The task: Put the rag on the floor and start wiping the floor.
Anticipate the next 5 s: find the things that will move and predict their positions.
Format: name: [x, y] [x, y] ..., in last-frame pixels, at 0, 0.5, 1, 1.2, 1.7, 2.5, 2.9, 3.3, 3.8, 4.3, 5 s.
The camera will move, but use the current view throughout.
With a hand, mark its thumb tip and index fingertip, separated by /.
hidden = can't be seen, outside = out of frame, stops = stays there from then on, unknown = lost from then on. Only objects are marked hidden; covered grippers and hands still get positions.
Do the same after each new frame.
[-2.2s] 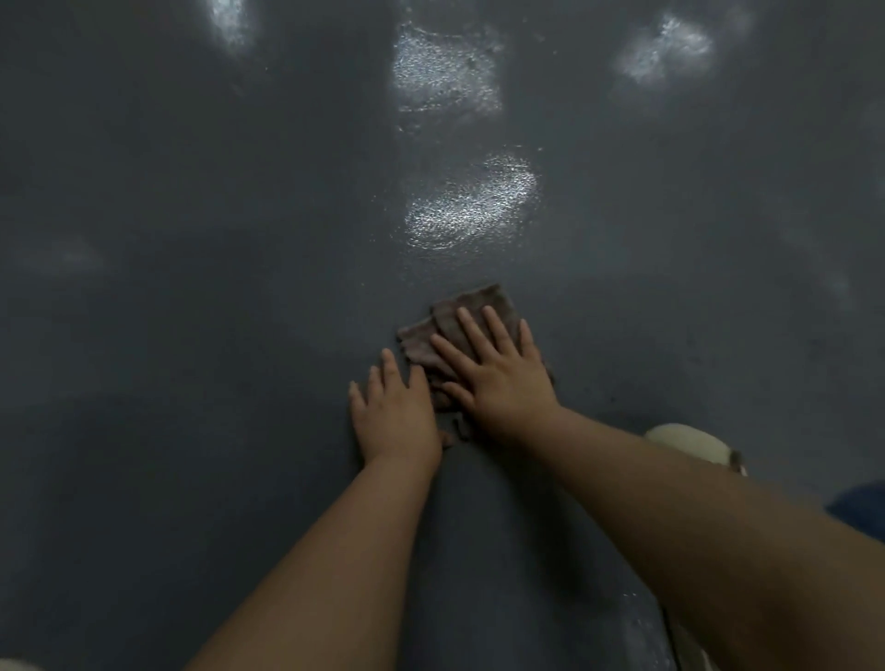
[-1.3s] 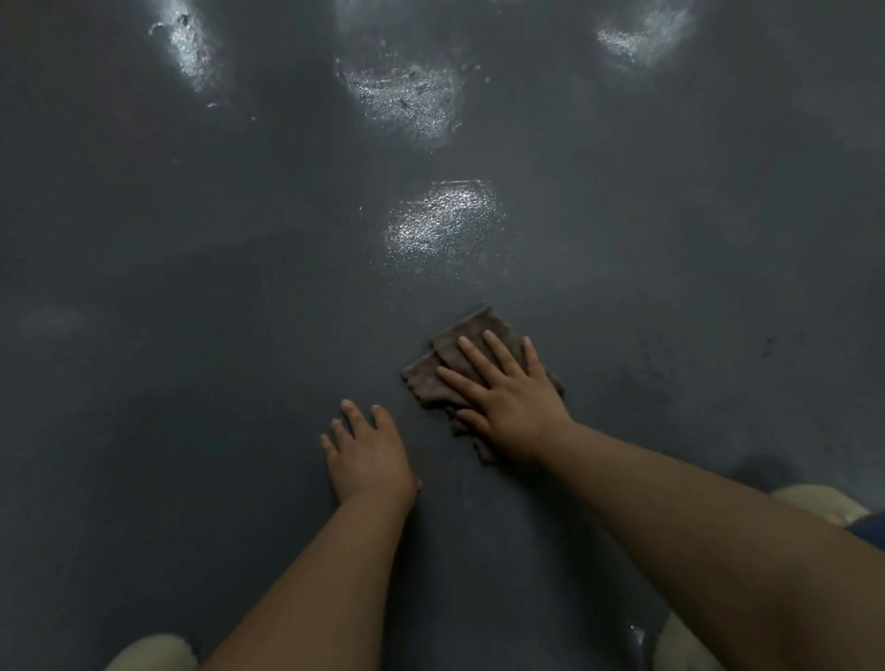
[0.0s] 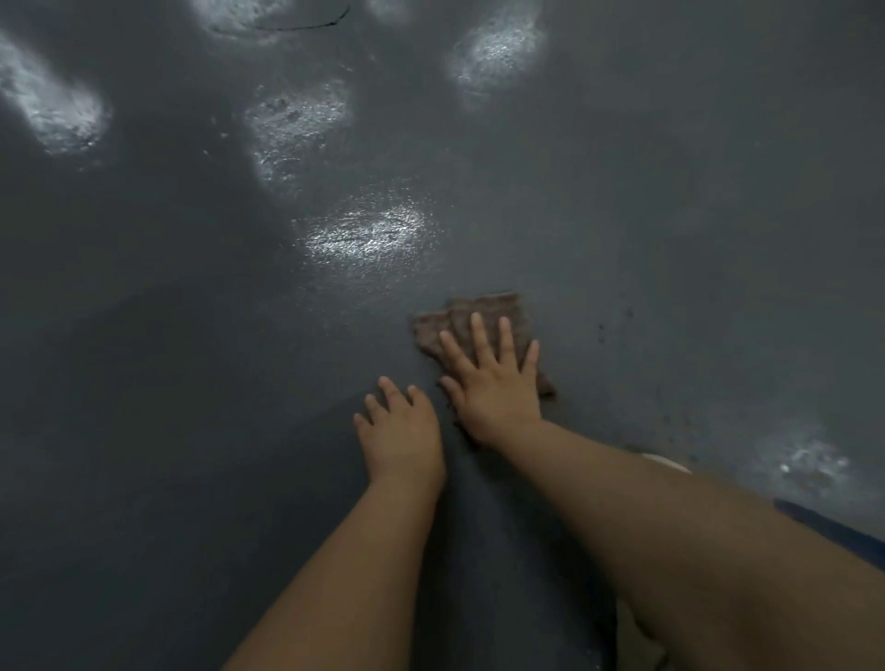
folded brown rag: [481, 354] [586, 325] [605, 309] [614, 321] [685, 285] [730, 298] [657, 263] [670, 211] [736, 233] [664, 322] [722, 365]
left hand: [429, 447]/[406, 377] [424, 440]/[401, 379] [535, 418]/[524, 334] [536, 422]/[528, 344] [547, 432]/[529, 347] [549, 432]/[530, 345] [563, 401]/[537, 345] [593, 383]/[585, 297] [592, 381]/[584, 296] [567, 429]/[557, 341] [552, 464]/[545, 369]
right hand: [442, 371]/[446, 323] [540, 321]/[564, 288] [575, 309]/[587, 272] [574, 325]/[592, 286] [646, 277]/[671, 255] [692, 283]/[729, 276] [621, 252]/[642, 226] [642, 210]/[654, 182] [701, 222]/[730, 207] [624, 300]/[665, 287] [680, 338]/[725, 338]

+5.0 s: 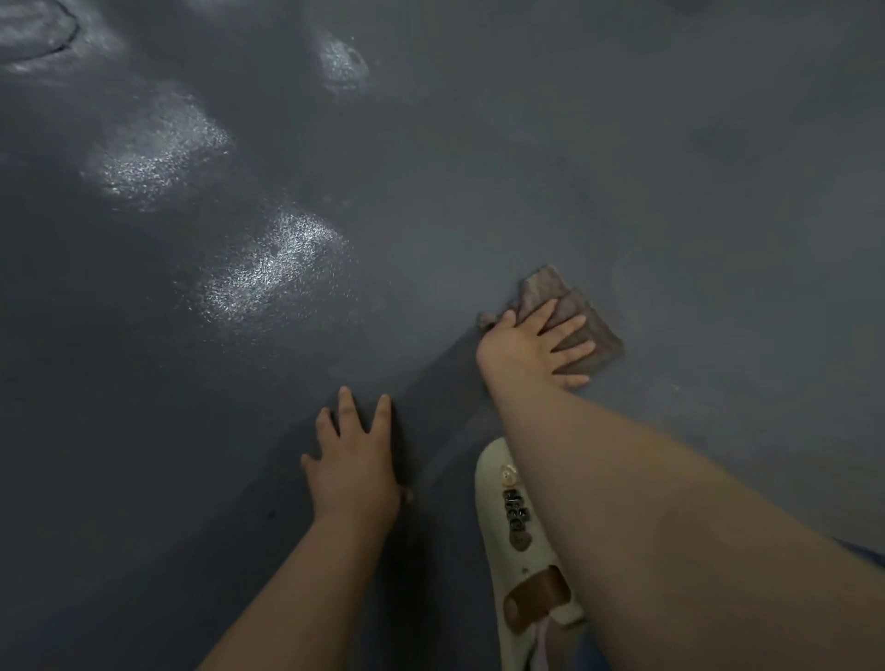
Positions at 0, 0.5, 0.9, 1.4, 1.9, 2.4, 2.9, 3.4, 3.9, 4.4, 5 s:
folded brown rag: [556, 328] [496, 296] [335, 369] [334, 388] [173, 588] [237, 477] outside outside outside outside outside
left hand: [410, 480]/[381, 382] [375, 503]/[343, 411] [270, 521]/[224, 457] [211, 606]/[157, 533] outside/[41, 662] outside outside outside outside outside outside
right hand: [512, 312]/[554, 301] [462, 302]/[479, 265] [297, 394]/[294, 343] [305, 415]/[298, 370] [137, 653]/[108, 593] [193, 512]/[197, 452] outside outside outside outside outside

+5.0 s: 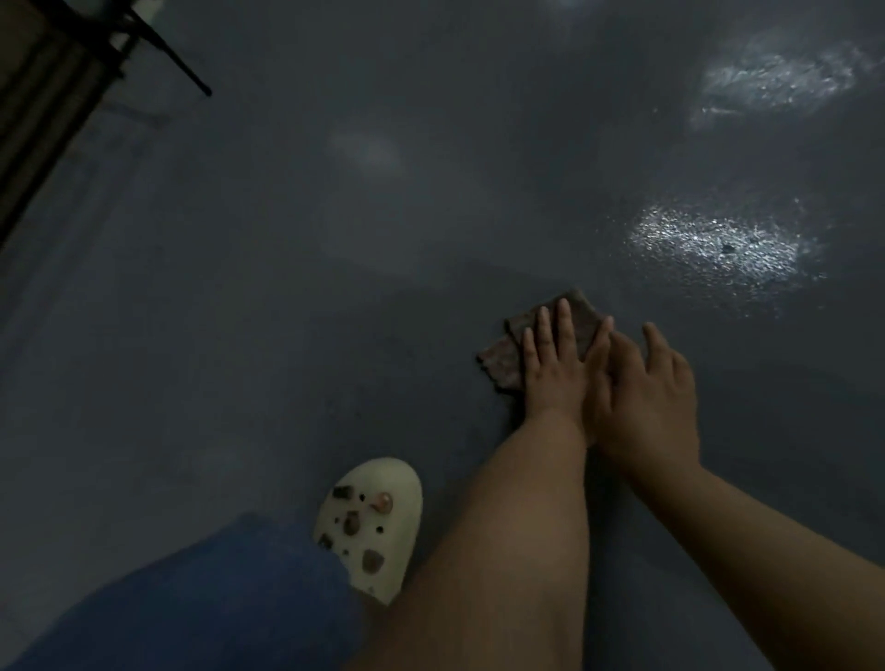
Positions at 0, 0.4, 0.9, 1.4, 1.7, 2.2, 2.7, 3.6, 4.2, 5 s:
folded brown rag: [549, 353] [372, 352] [402, 334] [378, 318] [313, 308] [269, 420] [439, 377] [376, 506] [408, 478] [429, 386]
left hand: [603, 382]/[598, 309] [422, 339]/[381, 301] [449, 346]/[432, 290] [430, 314]/[402, 271] [353, 287]/[316, 263] [300, 374]/[254, 381] [504, 380]/[464, 328] [453, 536]/[428, 474] [461, 531]/[436, 445] [471, 391]/[448, 337]
right hand: [600, 366]/[617, 324] [515, 375]/[536, 327] [494, 385]/[518, 345] [486, 388]/[515, 343] [483, 392]/[514, 343] [488, 390]/[512, 342] [516, 417]/[534, 363] [580, 653]/[586, 580] [577, 564]/[580, 508] [506, 409]/[521, 360]

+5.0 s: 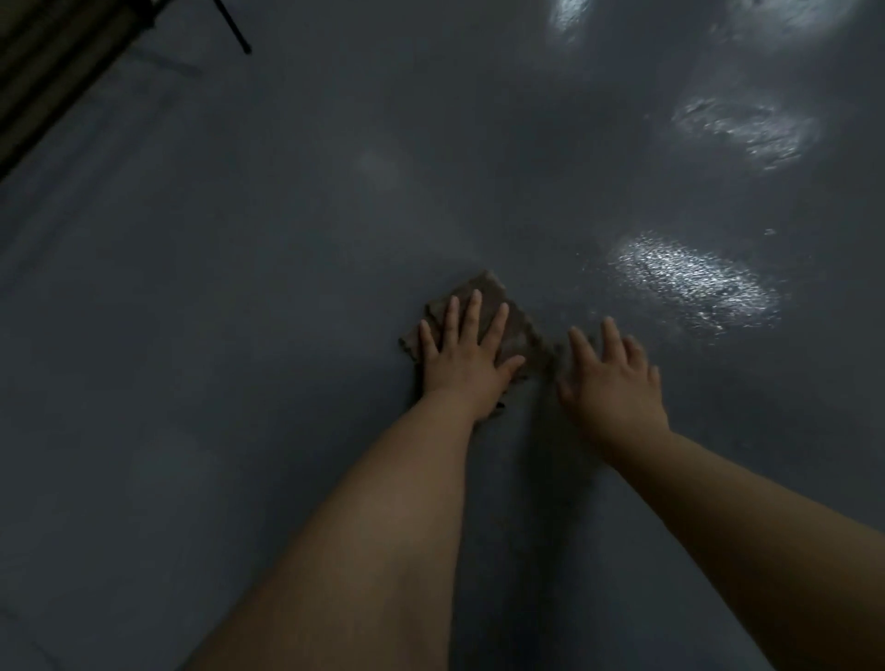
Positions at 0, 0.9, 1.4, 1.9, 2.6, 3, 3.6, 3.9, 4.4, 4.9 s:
folded brown rag: [474, 344] [459, 407] [341, 450] [497, 379] [546, 430] [619, 337] [525, 379] [639, 366] [611, 489] [848, 425]
left hand: [519, 350]/[497, 297] [501, 430]/[495, 368] [372, 435]/[325, 416] [554, 385]/[517, 336] [475, 396]/[472, 339] [515, 454]/[480, 334] [504, 443]/[462, 332] [547, 465]/[530, 373] [569, 483]/[561, 401] [674, 564]/[650, 438]
right hand: [561, 364]/[573, 320] [549, 394]/[565, 340] [550, 393]/[565, 339] [586, 387]/[590, 344] [521, 455]/[532, 412] [587, 346]/[610, 298] [480, 405]/[481, 351] [608, 380]/[616, 333] [559, 534]/[551, 457] [794, 418]/[827, 372]

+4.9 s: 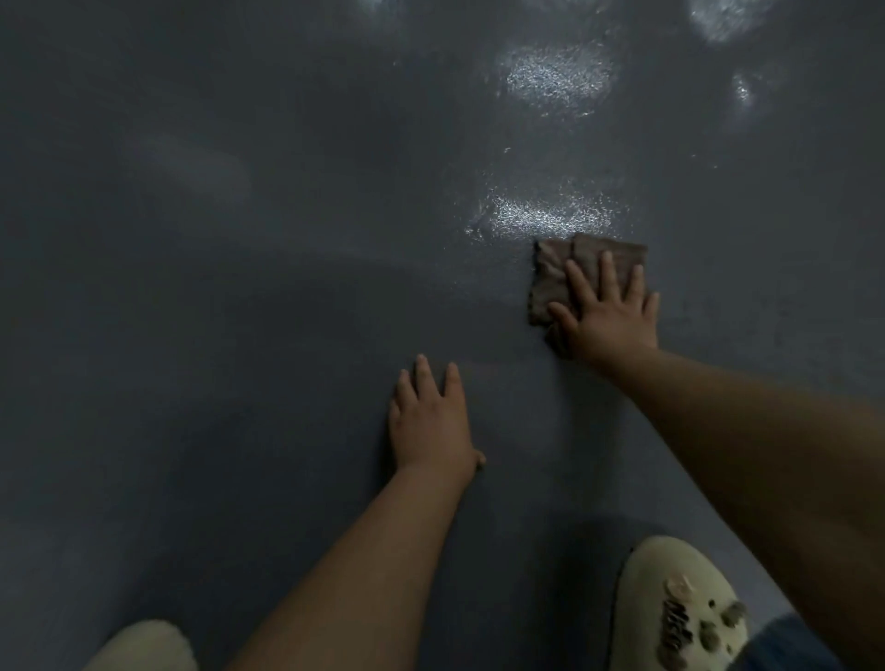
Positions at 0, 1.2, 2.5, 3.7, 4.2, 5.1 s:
folded brown rag: [588, 293] [578, 366] [616, 422] [599, 410] [635, 454] [680, 390]
left hand: [484, 447]/[445, 349] [481, 452]/[445, 353] [562, 478]/[550, 377] [650, 374]/[622, 321] [708, 476]/[676, 422] [735, 395]/[718, 348]
right hand: [552, 299]/[569, 256] [532, 380]/[551, 329] [598, 455]/[603, 411] [749, 421]/[739, 383] [774, 407]/[769, 367] [818, 409]/[813, 369]

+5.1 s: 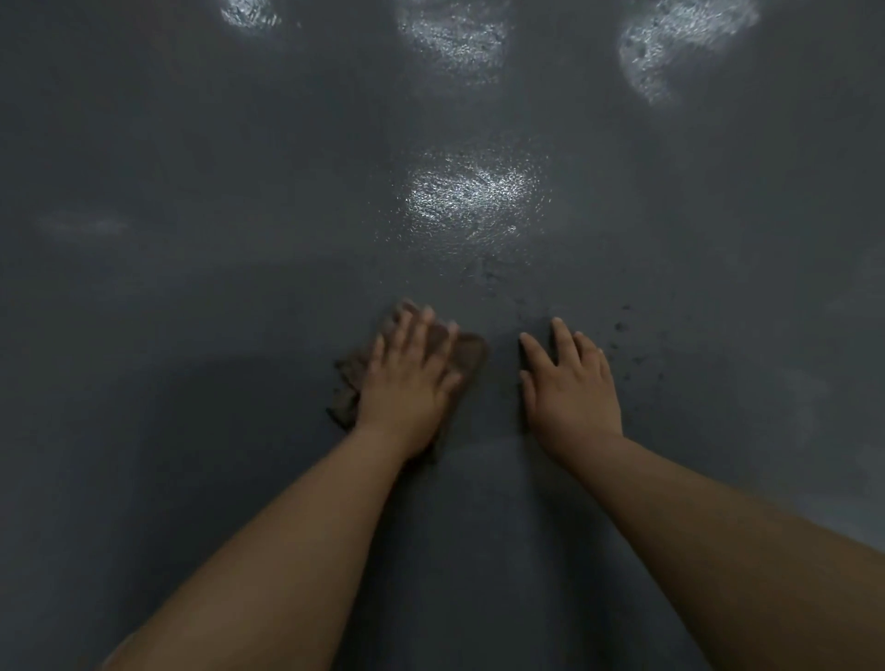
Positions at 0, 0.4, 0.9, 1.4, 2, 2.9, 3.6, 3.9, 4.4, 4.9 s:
folded brown rag: [407, 379] [459, 386] [392, 267] [547, 339] [636, 283] [725, 303] [694, 386] [776, 407] [714, 325] [698, 423]
left hand: [454, 371]/[445, 325] [512, 406]/[498, 367] [434, 242]/[400, 206] [571, 320]/[584, 288] [497, 373]/[505, 269] [527, 365]/[536, 271] [611, 481]/[612, 356] [596, 488]/[606, 377] stops
right hand: [523, 367]/[525, 325] [558, 344]/[570, 307] [574, 334]/[575, 306] [599, 306]/[601, 288] [575, 270]/[600, 227] [674, 286]/[703, 253] [655, 379]/[655, 354] [725, 383]/[766, 358] [676, 315]/[687, 276] [657, 399]/[696, 371]

